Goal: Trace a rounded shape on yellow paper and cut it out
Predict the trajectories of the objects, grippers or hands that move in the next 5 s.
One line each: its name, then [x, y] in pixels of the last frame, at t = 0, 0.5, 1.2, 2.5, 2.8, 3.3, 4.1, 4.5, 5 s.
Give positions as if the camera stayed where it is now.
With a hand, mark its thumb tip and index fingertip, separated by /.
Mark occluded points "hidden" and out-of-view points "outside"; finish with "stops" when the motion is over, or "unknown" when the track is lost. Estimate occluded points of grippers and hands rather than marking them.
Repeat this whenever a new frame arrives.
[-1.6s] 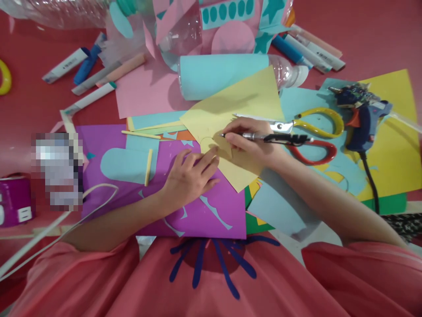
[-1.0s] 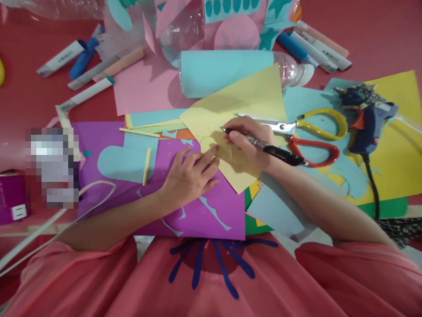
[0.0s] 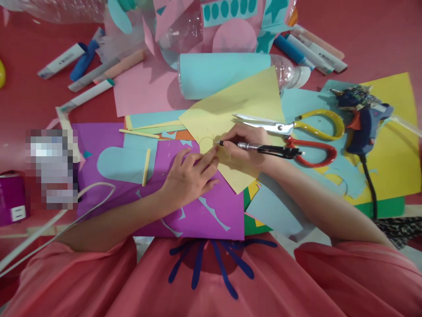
black pen: [260, 148] [262, 147] [260, 148] [265, 145] [265, 145] [269, 141] [282, 137] stops
right hand: [221, 143]/[224, 147] [223, 142]/[225, 146] [223, 142]/[224, 146] [228, 137]/[232, 140] [225, 138]/[230, 142] [231, 135]/[235, 139] [238, 134]/[243, 139] stops

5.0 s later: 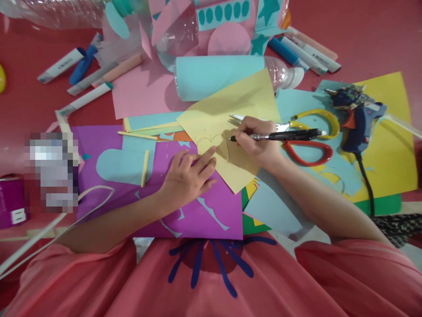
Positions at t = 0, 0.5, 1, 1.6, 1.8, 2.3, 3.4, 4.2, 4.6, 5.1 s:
black pen: [274, 136] [263, 149] [238, 153] [251, 168] [235, 165] [216, 175] stops
scissors with red and yellow handles: [288, 128] [288, 128] [288, 128] [288, 128] [288, 128] [286, 130] hidden [235, 193] stops
pale yellow paper sheet: [233, 109] [233, 109] [233, 109] [236, 111] [234, 113] [234, 125] [236, 120] [236, 116] stops
rounded yellow paper template: hidden hidden hidden [213, 154] [202, 150] [202, 152] [201, 154] [202, 156] stops
left hand: [212, 176]/[213, 161] [211, 176]/[213, 161] [212, 176]/[213, 161] [223, 163]/[225, 165] [208, 152]/[219, 156] [209, 150]/[218, 161] [208, 155]/[196, 183] [211, 157]/[202, 185] stops
right hand: [235, 136]/[240, 141] [228, 133]/[221, 134] [220, 143]/[210, 135] [221, 152]/[219, 141] [230, 147]/[212, 146] [307, 147]/[297, 125] unknown

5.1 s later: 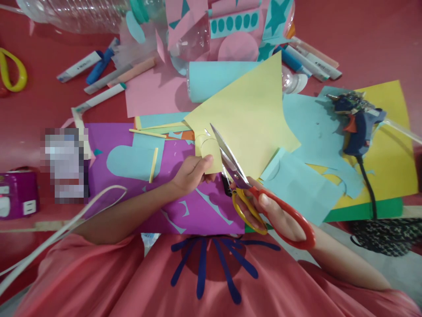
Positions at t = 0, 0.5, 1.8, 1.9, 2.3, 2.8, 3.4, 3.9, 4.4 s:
scissors with red and yellow handles: [245, 185] [246, 184] [253, 184] [253, 184] [249, 183] [248, 181] [251, 183] [252, 184] hidden
rounded yellow paper template: [211, 154] [210, 153] [205, 143] [205, 143] [201, 140] [203, 145] [202, 144] [198, 142] [195, 140]
left hand: [219, 153]/[210, 182] [220, 154]/[207, 180] [200, 142]/[197, 160] [199, 140]/[196, 158] [208, 144]/[205, 163] [206, 154]/[203, 169] [203, 148]/[200, 166] [197, 140]/[194, 157] [195, 133]/[192, 153]

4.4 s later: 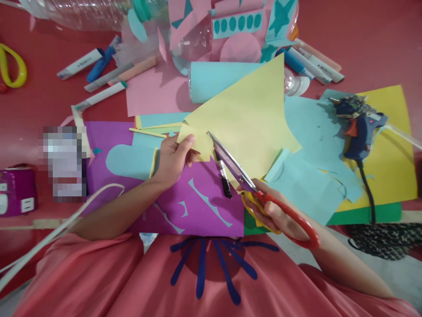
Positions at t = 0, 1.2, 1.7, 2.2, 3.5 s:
black pen: [223, 173] [223, 173] [223, 173] [223, 173] [165, 126]
rounded yellow paper template: [195, 141] [203, 146] [201, 139] [214, 139] [223, 145]
left hand: [196, 133]/[192, 153] [196, 147]/[198, 137] [196, 137]/[193, 127] [217, 143]/[204, 130] [190, 162]/[189, 160]

